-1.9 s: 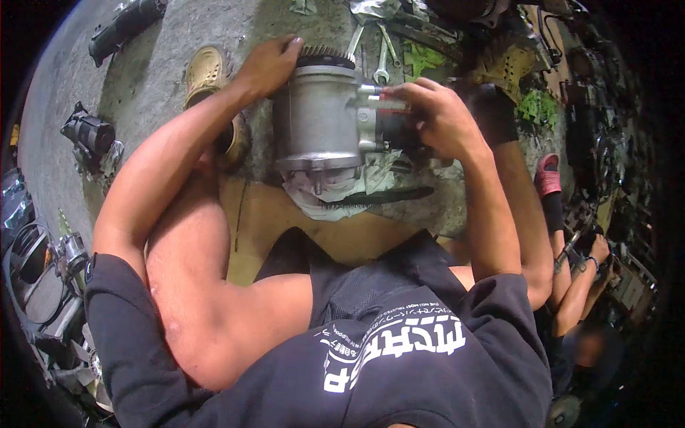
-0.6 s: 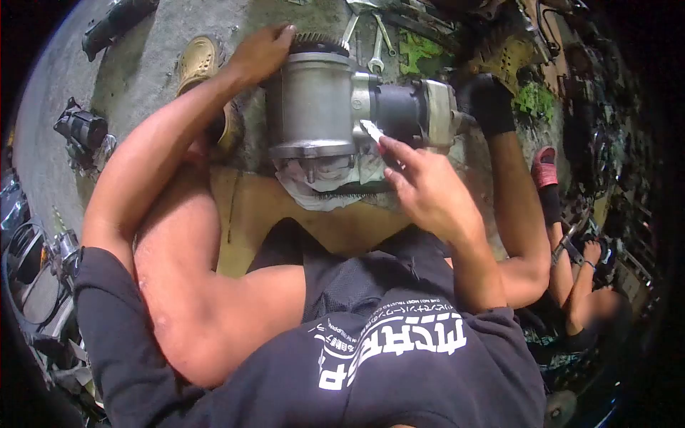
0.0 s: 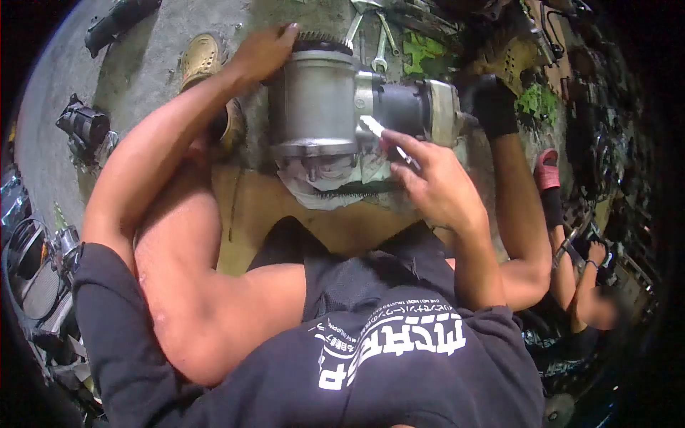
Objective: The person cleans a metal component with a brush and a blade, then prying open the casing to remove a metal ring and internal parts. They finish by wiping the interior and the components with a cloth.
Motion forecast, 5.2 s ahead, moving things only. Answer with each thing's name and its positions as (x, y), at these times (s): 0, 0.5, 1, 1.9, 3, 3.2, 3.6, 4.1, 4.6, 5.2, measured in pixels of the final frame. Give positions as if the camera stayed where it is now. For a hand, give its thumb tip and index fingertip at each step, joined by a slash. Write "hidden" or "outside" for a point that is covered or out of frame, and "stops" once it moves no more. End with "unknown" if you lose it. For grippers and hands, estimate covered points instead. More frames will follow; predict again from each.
red utility knife: (392, 144) (391, 186) (377, 186) (445, 189) stops
black wire brush: (366, 188) (366, 188) (366, 188) (376, 189) (420, 155) (417, 198) (383, 218) (389, 224) (395, 229) (395, 229)
left hand: (299, 25)/(291, 24) (299, 26)/(290, 24) (299, 26)/(288, 26) (297, 23)/(287, 21) (290, 27)/(278, 23) (258, 42)/(253, 36) (255, 168)/(247, 153) (294, 170)/(270, 176) (315, 150)/(324, 167) (315, 149)/(317, 173)
right hand: (397, 167)/(390, 137) (385, 186)/(386, 171) (386, 200)/(387, 189) (397, 190)/(390, 176) (420, 196)/(428, 156) (421, 225)/(423, 194) (405, 207)/(397, 190) (336, 222)/(335, 209) (352, 168)/(347, 173) (343, 172)/(336, 155)

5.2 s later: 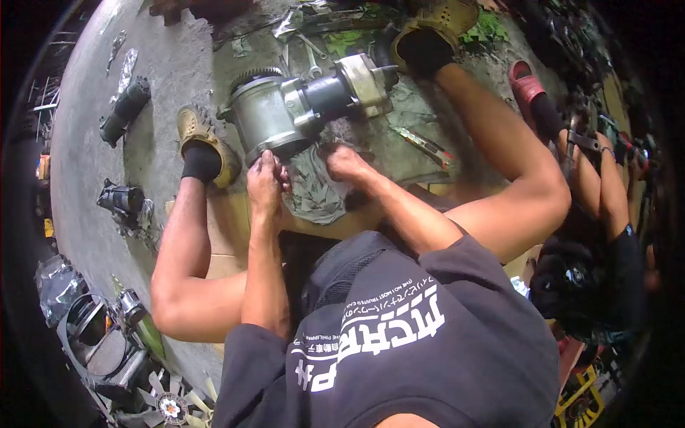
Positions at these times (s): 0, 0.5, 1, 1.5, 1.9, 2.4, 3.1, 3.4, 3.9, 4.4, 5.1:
metal compressor housing with gear: (291, 105) (292, 103) (291, 113) (284, 85) (281, 70) (285, 76) (282, 74) (284, 70) (286, 65) (283, 65) (280, 68)
white cloth: (316, 189) (316, 189) (316, 189) (316, 189) (316, 189) (316, 189) (316, 189) (315, 175) (322, 116) (293, 97) (250, 111)
thin black sealing ring: hidden hidden (273, 140) (244, 94) (242, 67) (246, 72) (246, 77) (246, 75) (245, 75) stops
left hand: (266, 149)/(276, 165) (264, 143)/(276, 164) (243, 111)/(254, 136) (235, 41)/(218, 57) (244, 16)/(226, 29) (244, 19)/(251, 17) (231, 24)/(231, 43) (229, 23)/(233, 38) (222, 24)/(231, 27) (217, 26)/(229, 30) (214, 26)/(228, 23)
right hand: (327, 169)/(319, 158) (319, 156)/(316, 153) (309, 159)/(323, 169) (274, 108)/(295, 120) (279, 89)/(294, 99) (360, 60)/(393, 44) (352, 46)/(360, 31) (321, 182)/(304, 159) (364, 85)/(366, 71) (322, 42)/(323, 28) (257, 63)/(235, 61)

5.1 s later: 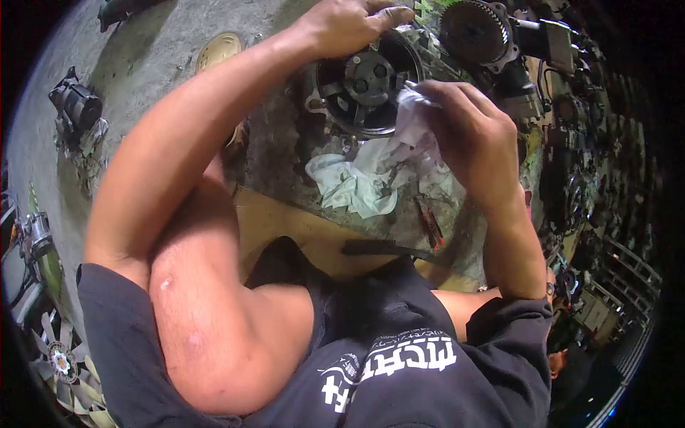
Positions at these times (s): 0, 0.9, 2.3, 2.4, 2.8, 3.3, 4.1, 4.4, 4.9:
white cloth: (391, 160) (377, 169) (434, 151) (447, 145) (395, 153) (397, 150) (411, 142) (407, 153) (437, 145)
left hand: (415, 8)/(404, 8) (416, 12)/(396, 19) (417, 11)/(400, 23) (416, 10)/(401, 23) (414, 11)/(403, 19) (412, 8)/(406, 14) (374, 17)/(377, 14) (368, 18)/(380, 14) (371, 22)/(385, 15)
right hand: (439, 117)/(423, 88) (416, 146)/(403, 126) (513, 113)/(503, 101) (540, 108)/(546, 90) (411, 107)/(416, 90) (426, 76)/(432, 66) (421, 71)/(425, 69) (424, 91)/(427, 95) (492, 85)/(482, 77)

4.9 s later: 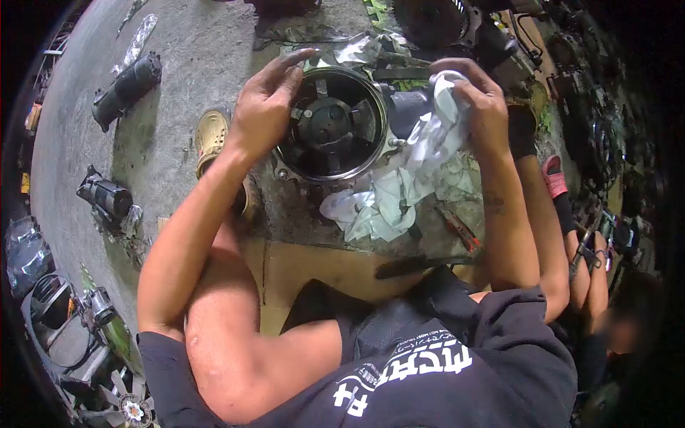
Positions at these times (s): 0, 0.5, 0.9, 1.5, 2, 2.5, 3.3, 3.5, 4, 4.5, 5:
metal compressor housing with gear: (351, 122) (341, 123) (367, 123) stops
white cloth: (417, 160) (400, 176) (409, 183) (395, 198) (390, 199) stops
left hand: (300, 72)/(312, 55) (290, 88)/(290, 74) (338, 98)/(356, 79) (351, 107)/(377, 101) (349, 141)/(392, 134) (348, 129)/(389, 114) (348, 129)/(394, 108) (343, 124)/(387, 104) (331, 119)/(389, 103) (345, 122)/(373, 110) (340, 175)/(341, 163)
right hand: (446, 74)/(435, 69) (397, 116)/(396, 107) (452, 146)/(442, 139) (434, 211)/(424, 204) (431, 214)/(419, 206) (430, 215)/(420, 207) (430, 216)/(419, 207) (429, 217)/(419, 209) stops

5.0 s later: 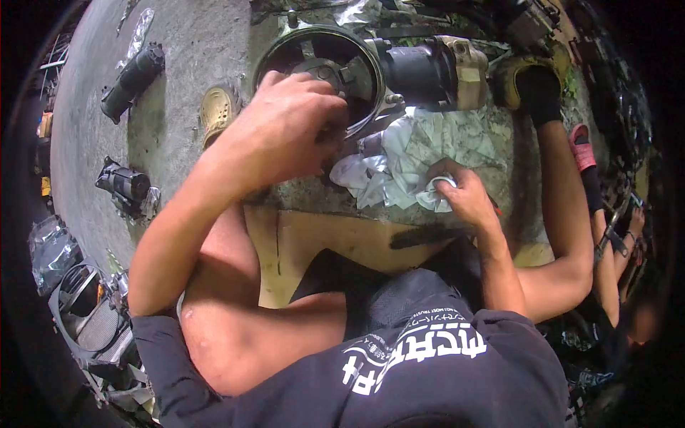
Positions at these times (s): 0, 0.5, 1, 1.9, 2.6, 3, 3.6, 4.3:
thin black sealing ring: (320, 85) (317, 85) (269, 57) (209, 26) (276, 22) (314, 77) (307, 91) (306, 89)
left hand: (331, 138)/(331, 125) (266, 109)/(260, 102) (176, 42)/(187, 34) (112, 45)/(141, 21) (221, 21)/(220, 12) (289, 88)/(293, 75) (312, 124)/(319, 107) (249, 76)/(233, 66)
right hand: (441, 185)/(431, 178) (440, 185)/(429, 177) (440, 184)/(431, 176) (441, 184)/(432, 176) (442, 184)/(433, 177) (442, 185)/(432, 178) (436, 187)/(432, 174) (304, 47)/(294, 37)

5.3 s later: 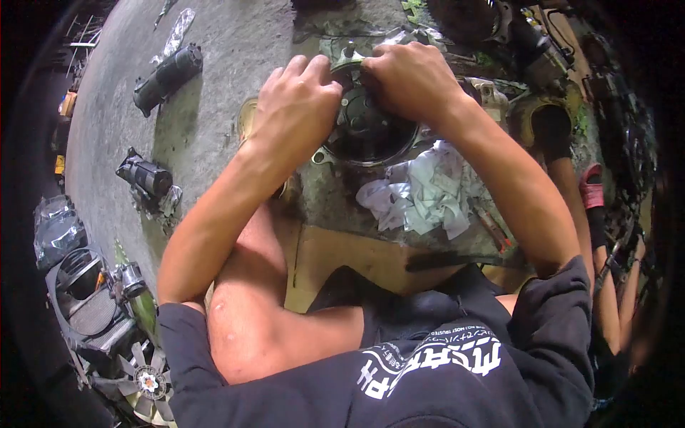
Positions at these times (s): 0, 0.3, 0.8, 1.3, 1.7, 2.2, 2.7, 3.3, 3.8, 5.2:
metal compressor housing with gear: (383, 116) (383, 116) (383, 116) (383, 116) (383, 116) (383, 116) (383, 116) (383, 116) (383, 116) (398, 114)
red utility knife: (491, 226) (491, 226) (491, 226) (487, 224) (484, 223) (482, 221) (461, 299) (474, 254) (484, 198) (493, 177)
left hand: (325, 98)/(333, 90) (320, 100)/(333, 87) (308, 98)/(327, 83) (364, 136)/(391, 115) (346, 132)/(363, 111) (399, 161)/(386, 106) (80, 275)/(67, 251) (83, 237)/(79, 207) (348, 21)/outside (372, 39)/(371, 42)
right hand: (380, 78)/(378, 74) (393, 87)/(395, 78) (515, 180)/(517, 176) (499, 220)/(503, 211) (461, 242)/(467, 221) (474, 247)/(470, 234) (348, 307)/(328, 275) (335, 238)/(300, 217) (479, 203)/(472, 194) (466, 212)/(472, 190)

